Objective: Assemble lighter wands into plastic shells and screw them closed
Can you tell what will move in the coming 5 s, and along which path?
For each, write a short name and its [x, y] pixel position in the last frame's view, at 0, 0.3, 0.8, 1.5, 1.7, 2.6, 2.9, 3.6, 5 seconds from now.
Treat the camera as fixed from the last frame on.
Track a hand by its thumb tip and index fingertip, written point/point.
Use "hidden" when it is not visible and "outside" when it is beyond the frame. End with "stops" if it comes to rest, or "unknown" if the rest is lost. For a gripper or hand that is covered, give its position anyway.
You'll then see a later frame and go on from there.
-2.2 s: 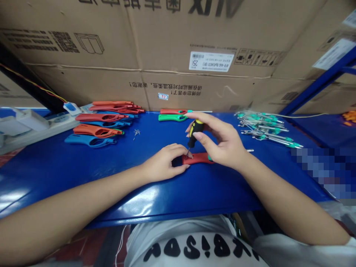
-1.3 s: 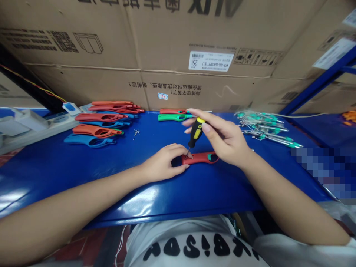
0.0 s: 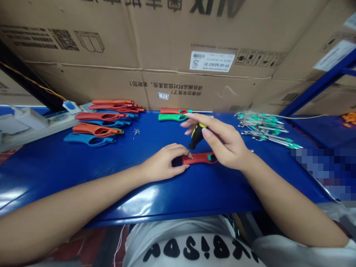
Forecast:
black and yellow screwdriver: [195, 137] [195, 137] [195, 138] [194, 137] [196, 137] [200, 136] [212, 137] [243, 110] [231, 127]
assembled red lighter: [199, 158] [199, 158] [199, 159] [199, 158] [200, 158] [199, 159] [201, 159] [184, 155] [174, 109]
left hand: [187, 166]/[193, 159] [188, 166]/[192, 160] [187, 166]/[193, 159] [187, 166]/[193, 159] [187, 166]/[193, 159] [187, 165]/[193, 159] [191, 165]/[193, 157] [173, 155]/[177, 155] [163, 108]/[162, 107]
right hand: [204, 133]/[185, 120] [199, 134]/[186, 113] [196, 139]/[184, 122] [196, 140]/[181, 119] [196, 138]/[183, 121] [195, 140]/[187, 123] [196, 138]/[187, 122] [237, 113]/[235, 113] [228, 128]/[224, 125]

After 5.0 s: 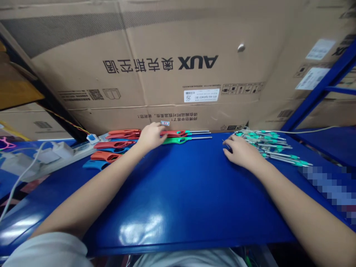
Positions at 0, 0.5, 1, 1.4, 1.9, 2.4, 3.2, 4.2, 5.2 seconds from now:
black and yellow screwdriver: [227, 147] [227, 149] [228, 151] stops
orange shell cover half: hidden hidden [131, 123] [153, 140] [192, 169] [195, 161] [185, 162] stops
orange shell base half: hidden hidden [131, 125] [155, 143] [192, 172] [189, 168] [195, 176] [193, 174] [186, 174]
metal lighter wand with green tip and wires: hidden hidden hidden hidden hidden hidden hidden [279, 158] [204, 157]
left hand: [165, 133]/[164, 133] [128, 135]/[126, 135] [132, 126]/[132, 126] [200, 172]/[199, 173] [186, 174]/[188, 162] [184, 172]/[185, 159] [186, 181]/[187, 175] [186, 178]/[184, 174] [182, 175]/[182, 162]
right hand: [225, 148]/[222, 145] [213, 154]/[205, 152] [212, 154]/[204, 152] [202, 175]/[201, 169] [207, 177]/[209, 175] [209, 162]/[211, 164] [276, 153]/[267, 149] [258, 149]/[258, 148] [209, 161]/[205, 159]

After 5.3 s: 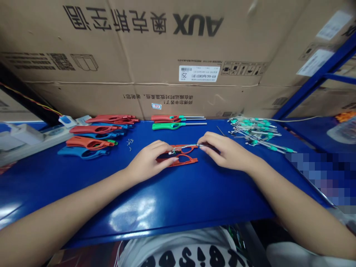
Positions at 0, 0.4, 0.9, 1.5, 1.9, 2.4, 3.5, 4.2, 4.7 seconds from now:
metal lighter wand with green tip and wires: [198, 145] [197, 150] [197, 160] [198, 160] [198, 164] [198, 164] [190, 166] [190, 167] [192, 169]
left hand: [176, 161]/[175, 152] [174, 158]/[175, 155] [174, 157]/[176, 152] [174, 159]/[178, 154] [176, 162]/[179, 161] [175, 163]/[179, 162] stops
right hand: [203, 149]/[198, 147] [200, 152]/[194, 149] [199, 162]/[197, 163] [197, 159]/[197, 161] [201, 165]/[199, 168] [200, 164]/[201, 167] [193, 169]/[191, 165] [193, 168]/[192, 167] [193, 167]/[191, 173]

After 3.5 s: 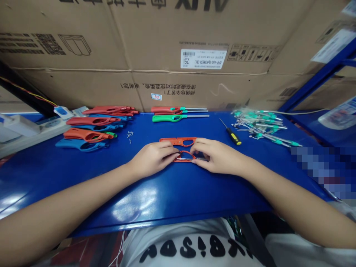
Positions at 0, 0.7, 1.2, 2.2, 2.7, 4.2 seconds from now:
right hand: [195, 161]/[193, 158] [195, 161]/[194, 159] [195, 160]/[193, 165] stops

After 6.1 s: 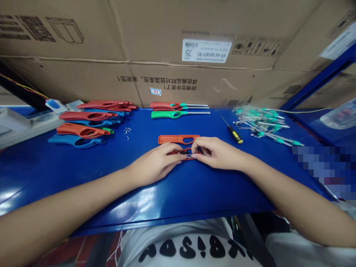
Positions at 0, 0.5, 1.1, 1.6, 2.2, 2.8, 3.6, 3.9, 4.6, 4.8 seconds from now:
metal lighter wand with green tip and wires: [195, 156] [197, 156] [197, 158] [215, 154] stops
small green plastic trigger: hidden hidden hidden hidden hidden hidden hidden hidden [253, 118] [227, 123]
right hand: [194, 157]/[195, 157] [198, 157]/[195, 159] [199, 159]/[197, 161] [222, 128]/[213, 124] [253, 124]/[248, 123] unknown

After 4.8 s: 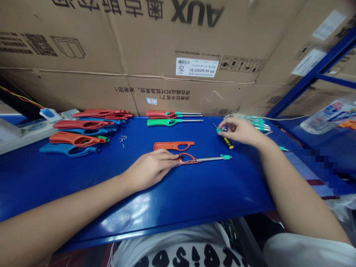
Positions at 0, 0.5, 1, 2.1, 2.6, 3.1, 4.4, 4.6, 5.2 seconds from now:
small green plastic trigger: [219, 131] [207, 142] [208, 148] [184, 158] stops
left hand: [174, 166]/[182, 164] [174, 166]/[183, 164] [174, 166]/[182, 164] [176, 166]/[182, 161] [176, 164]/[180, 157] [176, 164]/[180, 158] [176, 164]/[180, 159] [176, 165]/[182, 156] [177, 166]/[186, 160]
right hand: [225, 131]/[224, 128] [207, 144]/[207, 142] [206, 138]/[204, 140] [191, 158]/[191, 159] [189, 159]/[191, 160] [189, 160]/[190, 162] [189, 161]/[191, 164] [190, 161]/[192, 165] [186, 161]/[185, 163]

